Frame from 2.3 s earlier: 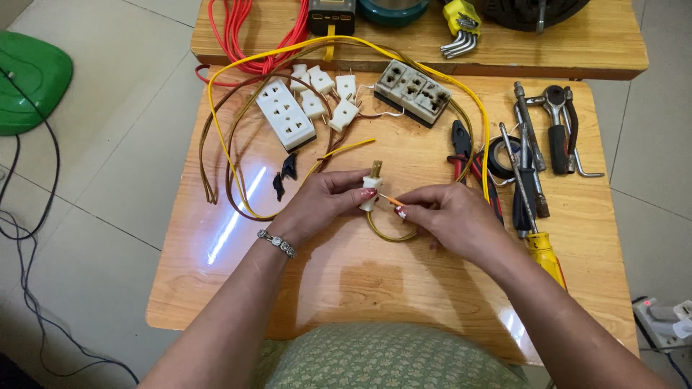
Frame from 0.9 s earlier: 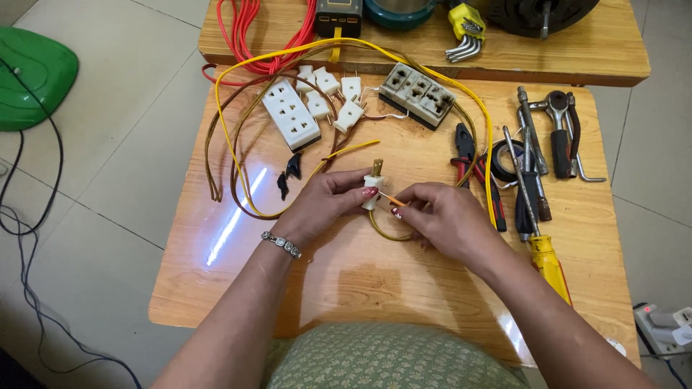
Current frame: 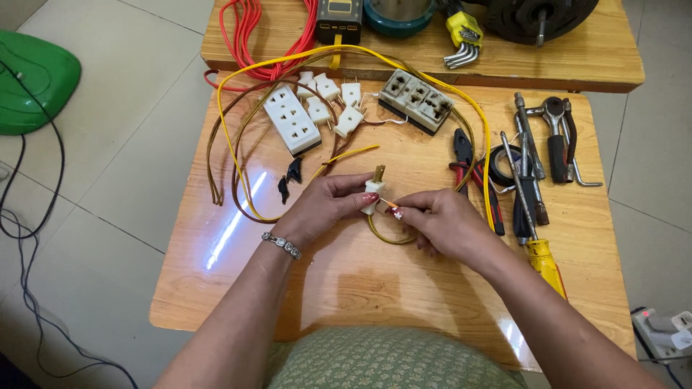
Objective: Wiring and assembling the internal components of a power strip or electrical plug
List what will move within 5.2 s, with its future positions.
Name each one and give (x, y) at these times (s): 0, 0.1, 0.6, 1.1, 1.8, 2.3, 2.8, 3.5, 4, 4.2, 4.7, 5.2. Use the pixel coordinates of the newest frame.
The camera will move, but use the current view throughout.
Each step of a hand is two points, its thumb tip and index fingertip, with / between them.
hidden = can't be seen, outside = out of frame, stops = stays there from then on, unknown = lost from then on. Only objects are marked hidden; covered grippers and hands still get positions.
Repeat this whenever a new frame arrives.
white two-pin plug with yellow-brown cord: (372, 193) (373, 195) (373, 196) (375, 196) (373, 199) (368, 205) (367, 209) (366, 210) (369, 210) (357, 210) (371, 210) (375, 210)
small orange screwdriver: (396, 206) (396, 209) (405, 211) (400, 214) (403, 218) (408, 229) (400, 227) (407, 231) (403, 226) (417, 217) (428, 224) (417, 225)
left hand: (371, 200)/(372, 173) (371, 200)/(372, 174) (371, 202)/(371, 175) (372, 201)/(373, 177) (369, 206)/(376, 186) (365, 215)/(370, 190) (368, 219)/(366, 189) (367, 220)/(366, 190) (372, 219)/(366, 188) (373, 215)/(364, 197) (382, 198)/(376, 203) (386, 215)/(375, 202)
right hand: (406, 217)/(399, 212) (401, 215)/(395, 215) (410, 222)/(403, 213) (404, 224)/(400, 222) (414, 230)/(406, 226) (407, 239)/(402, 233) (414, 234)/(406, 231) (409, 246)/(403, 235) (413, 234)/(403, 235) (414, 228)/(411, 223) (395, 234)/(392, 225) (384, 240)/(388, 227)

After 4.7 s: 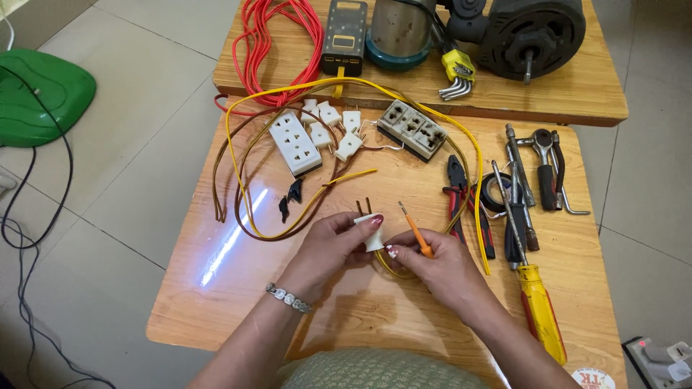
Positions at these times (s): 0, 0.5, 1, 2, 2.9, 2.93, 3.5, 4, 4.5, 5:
white two-pin plug with yellow-brown cord: (370, 230) (374, 231) (369, 224) (359, 221) (363, 212) (364, 212) (357, 207) (379, 212) (353, 214) (353, 210)
small orange screwdriver: (424, 245) (414, 246) (405, 244) (396, 238) (405, 237) (406, 237) (420, 227) (419, 228) (403, 231) (407, 235)
left hand: (381, 219)/(374, 224) (384, 235)/(374, 222) (380, 221)/(369, 214) (357, 206)/(353, 206) (377, 229)/(374, 212) (378, 228)/(373, 212) (371, 225)/(352, 202) (378, 238)/(370, 209) (365, 219)/(349, 208) (353, 212)/(353, 208)
right hand: (393, 255)/(390, 246) (381, 260)/(386, 248) (367, 258)/(374, 242) (365, 247)/(363, 249) (381, 246)/(380, 236) (381, 245)/(380, 235) (392, 231)/(391, 220) (387, 231)/(390, 220) (385, 251)/(382, 222) (404, 250)/(398, 220)

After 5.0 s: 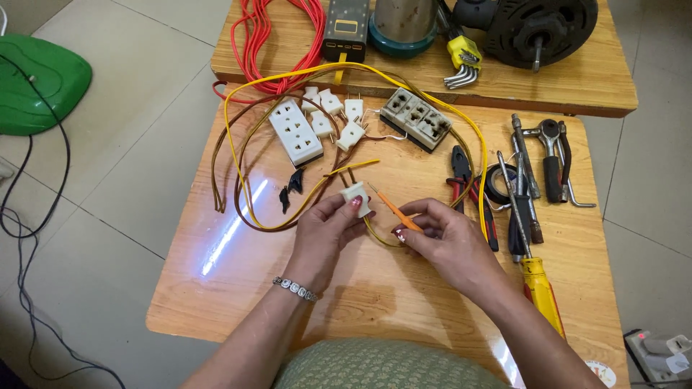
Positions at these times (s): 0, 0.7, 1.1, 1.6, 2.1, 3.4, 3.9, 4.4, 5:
white two-pin plug with yellow-brown cord: (356, 199) (363, 197) (364, 197) (361, 195) (364, 195) (365, 199) (368, 202) stops
small orange screwdriver: (411, 225) (416, 227) (413, 228) (404, 222) (418, 222) (417, 224) (406, 225) (423, 243) (408, 229)
left hand: (356, 201)/(357, 197) (369, 214)/(359, 193) (369, 216)/(361, 197) (364, 213)/(357, 194) (367, 214)/(361, 197) (368, 220)/(363, 202) (372, 222)/(367, 201) stops
right hand: (408, 240)/(402, 210) (415, 237)/(409, 221) (405, 234)/(399, 219) (408, 226)/(403, 221) (406, 224)/(399, 211) (409, 234)/(400, 218) (411, 233)/(408, 225) (411, 227)/(405, 231) (410, 237)/(406, 229)

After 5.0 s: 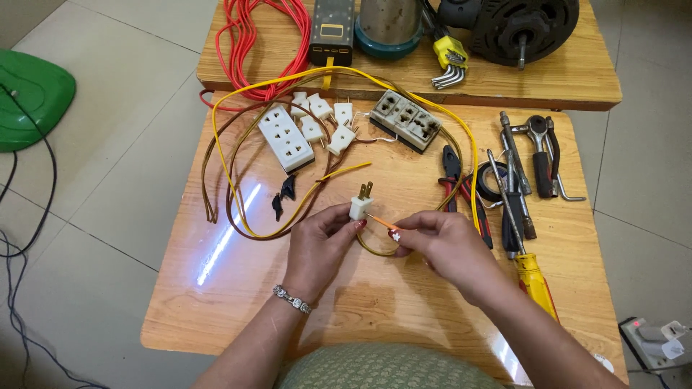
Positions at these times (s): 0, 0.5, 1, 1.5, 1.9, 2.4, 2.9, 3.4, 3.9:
small orange screwdriver: (397, 230) (411, 232) (393, 230) (404, 241) (408, 235) (412, 250) (412, 249) (392, 234) (386, 234)

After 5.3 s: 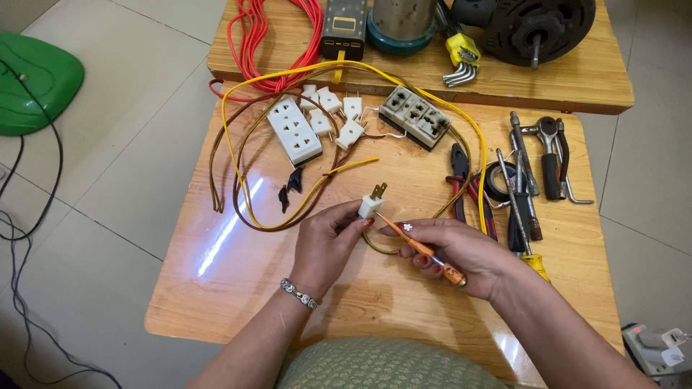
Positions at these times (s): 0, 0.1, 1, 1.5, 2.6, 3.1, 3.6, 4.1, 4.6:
white two-pin plug with yellow-brown cord: (370, 205) (369, 203) (371, 205) (370, 204) (364, 200) (363, 201) (365, 201) (363, 191) (368, 201)
small orange screwdriver: (422, 249) (419, 248) (398, 231) (411, 238) (390, 211) (411, 208) (390, 215) (391, 208) (423, 214)
left hand: (367, 225)/(365, 203) (366, 222)/(364, 202) (369, 226)/(366, 203) (368, 223)/(363, 202) (366, 219)/(357, 200) (368, 219)/(360, 201) (366, 218)/(360, 201) (367, 209)/(360, 193) (377, 219)/(362, 182)
right hand: (407, 228)/(392, 228) (401, 225)/(390, 226) (400, 231)/(392, 230) (399, 226)/(392, 228) (394, 219)/(386, 219) (390, 211)/(386, 208) (393, 220)/(386, 220) (393, 215)/(386, 214) (388, 206)/(385, 207)

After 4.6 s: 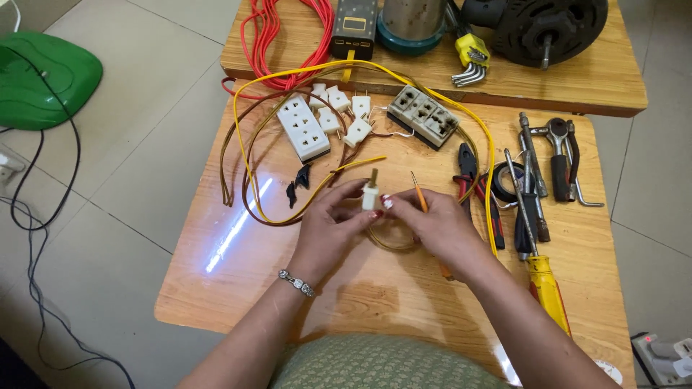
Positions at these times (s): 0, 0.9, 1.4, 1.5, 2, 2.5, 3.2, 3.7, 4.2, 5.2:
white two-pin plug with yellow-brown cord: (371, 198) (381, 203) (363, 200) (363, 199) (361, 197) (360, 196) (414, 155) (403, 164) (390, 184) (407, 182)
small orange screwdriver: (426, 212) (425, 223) (407, 223) (406, 223) (404, 220) (403, 221) (445, 187) (439, 188) (430, 196) (441, 191)
left hand: (380, 216)/(366, 180) (399, 228)/(375, 184) (370, 199)/(362, 180) (367, 199)/(359, 180) (365, 194)/(356, 179) (363, 192)/(355, 179) (372, 205)/(370, 181) (370, 207)/(372, 185) (341, 201)/(336, 186) (307, 189)/(315, 177)
right hand: (391, 203)/(388, 204) (397, 201)/(399, 195) (380, 238)/(376, 230) (378, 237)/(373, 228) (381, 234)/(376, 232) (380, 233)/(375, 230) (426, 192)/(424, 176) (415, 202)/(423, 194) (408, 211)/(415, 205) (422, 202)/(424, 196)

